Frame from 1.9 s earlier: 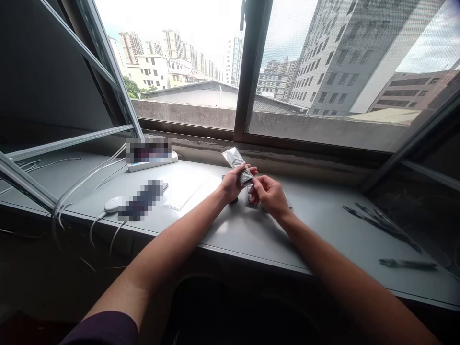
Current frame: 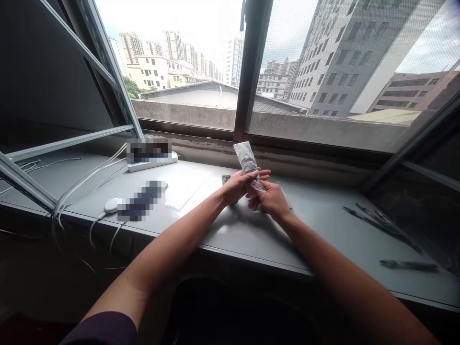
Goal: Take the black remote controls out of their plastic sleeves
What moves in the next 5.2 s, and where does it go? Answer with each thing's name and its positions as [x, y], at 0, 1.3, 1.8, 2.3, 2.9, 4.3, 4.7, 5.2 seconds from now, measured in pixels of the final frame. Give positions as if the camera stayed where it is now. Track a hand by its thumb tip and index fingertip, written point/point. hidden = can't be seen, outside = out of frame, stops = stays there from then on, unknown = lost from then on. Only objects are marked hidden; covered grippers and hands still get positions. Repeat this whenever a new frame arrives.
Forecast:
black remote control: [249, 169] [236, 174] [244, 170] [245, 175] [251, 184] [260, 177] [260, 178] [247, 169]
clear plastic sleeve: [249, 166] [235, 173] [244, 170] [244, 173] [252, 182] [262, 175] [262, 175] [248, 166]
left hand: [258, 172]/[259, 168] [234, 161]/[235, 156] [251, 166]/[254, 162] [246, 160]/[254, 162] [257, 172]/[265, 180] [263, 174]/[269, 184] [263, 176]/[266, 184] [250, 162]/[256, 166]
right hand: [248, 183]/[251, 195] [246, 187]/[247, 183] [250, 181]/[242, 190] [242, 197]/[232, 204] [236, 205]/[236, 212] [257, 196]/[255, 195] [258, 189]/[257, 194] [257, 177]/[255, 174]

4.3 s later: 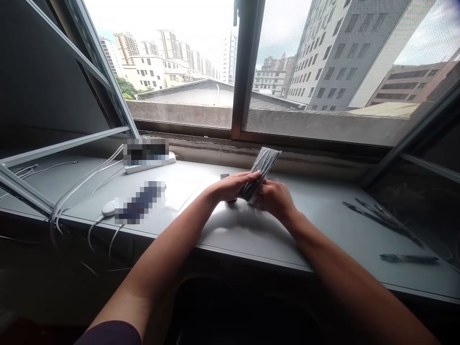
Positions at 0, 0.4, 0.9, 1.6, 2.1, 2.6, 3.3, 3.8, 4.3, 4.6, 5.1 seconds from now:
black remote control: [257, 175] [257, 176] [244, 167] [246, 165] [249, 167] [246, 185] [245, 187] [244, 188] stops
clear plastic sleeve: [259, 172] [260, 173] [245, 163] [245, 163] [249, 165] [246, 184] [246, 186] [244, 187] stops
left hand: [260, 172]/[266, 182] [261, 174]/[264, 182] [247, 160]/[253, 164] [248, 165]/[254, 163] [252, 169]/[252, 165] [244, 180]/[245, 172] [241, 182]/[244, 178] [243, 183]/[244, 182] [239, 176]/[240, 181] [225, 168]/[224, 170] [223, 173]/[219, 169]
right hand: [255, 194]/[254, 194] [256, 187]/[255, 192] [255, 175]/[252, 172] [249, 180]/[254, 166] [251, 179]/[255, 167] [252, 188]/[247, 185] [248, 191]/[243, 190] [248, 192]/[244, 189] [243, 195]/[241, 188] [244, 195]/[241, 191] [245, 193]/[243, 191]

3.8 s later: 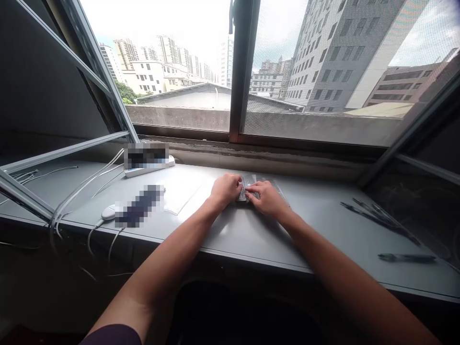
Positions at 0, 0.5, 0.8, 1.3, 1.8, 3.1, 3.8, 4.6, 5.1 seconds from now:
clear plastic sleeve: hidden hidden hidden hidden [245, 184] [251, 176] [234, 161] [232, 169] [234, 171]
left hand: [242, 185]/[243, 184] [238, 178]/[239, 183] [224, 171]/[223, 172] [222, 175]/[218, 172] [252, 184]/[256, 173] [250, 177]/[248, 177] [226, 152]/[235, 151] [236, 164]/[237, 163] [238, 166]/[240, 166]
right hand: [247, 194]/[243, 192] [242, 197]/[240, 190] [243, 197]/[240, 193] [244, 195]/[242, 193] [249, 187]/[248, 182] [264, 174]/[259, 172] [249, 183]/[250, 182] [257, 178]/[253, 171] [248, 186]/[244, 177]

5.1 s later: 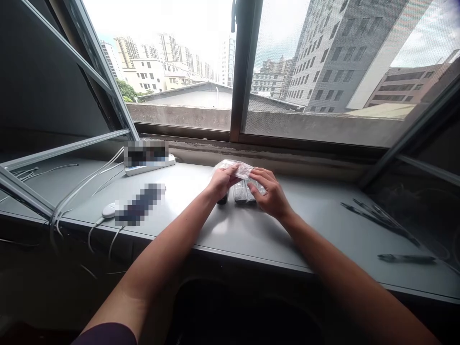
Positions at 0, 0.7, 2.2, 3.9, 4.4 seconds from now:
black remote control: [223, 198] [223, 198] [223, 198] [223, 198] [222, 189]
clear plastic sleeve: [235, 171] [226, 169] [225, 173] [222, 168] [215, 165]
left hand: [238, 165]/[241, 166] [219, 160]/[228, 159] [201, 165]/[210, 159] [221, 158]/[221, 162] [208, 157]/[210, 161]
right hand: [249, 185]/[245, 177] [246, 189]/[242, 176] [244, 191]/[239, 179] [243, 192]/[237, 181] [223, 216]/[219, 200]

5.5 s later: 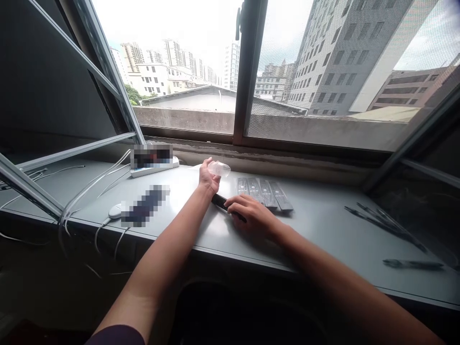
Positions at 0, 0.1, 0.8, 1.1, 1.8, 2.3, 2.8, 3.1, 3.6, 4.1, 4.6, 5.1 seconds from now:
black remote control: [229, 208] [231, 205] [267, 174] [263, 180] [263, 181] [265, 182] [262, 182] [263, 181] [260, 181] [263, 182] [265, 177] [259, 185]
left hand: [212, 158]/[214, 161] [212, 158]/[213, 160] [218, 160]/[218, 163] [220, 161]/[221, 164] stops
right hand: [235, 215]/[228, 217] [238, 211]/[230, 213] [268, 175]/[274, 168] [264, 179]/[265, 177] [265, 177]/[262, 177] [266, 176]/[259, 176] [265, 175]/[258, 177] [268, 177]/[257, 177] [259, 184]/[258, 179] [256, 184]/[261, 178] [267, 174]/[263, 178] [264, 176]/[257, 178]

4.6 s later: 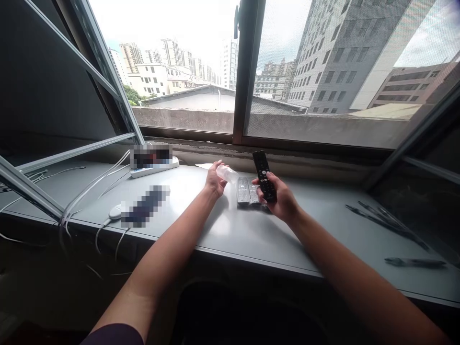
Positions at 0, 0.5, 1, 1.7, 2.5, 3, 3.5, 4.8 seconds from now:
black remote control: [264, 176] [259, 184] [259, 186] [256, 187] [252, 197] [253, 195] [247, 191] [245, 190]
clear plastic sleeve: [222, 172] [223, 173] [222, 172] [223, 172] [223, 169] [230, 159] [220, 150] [223, 153]
left hand: [222, 161]/[223, 164] [222, 160]/[223, 164] [222, 161]/[223, 164] [222, 160]/[223, 164] [224, 160]/[223, 161] [243, 165]/[246, 164] [241, 164]/[241, 159] [241, 161]/[240, 159]
right hand: [267, 173]/[262, 177] [264, 175]/[257, 177] [255, 184]/[255, 181] [250, 192]/[250, 185] [246, 191]/[244, 197] [247, 189]/[244, 195] [244, 194]/[245, 200] [241, 196]/[243, 199]

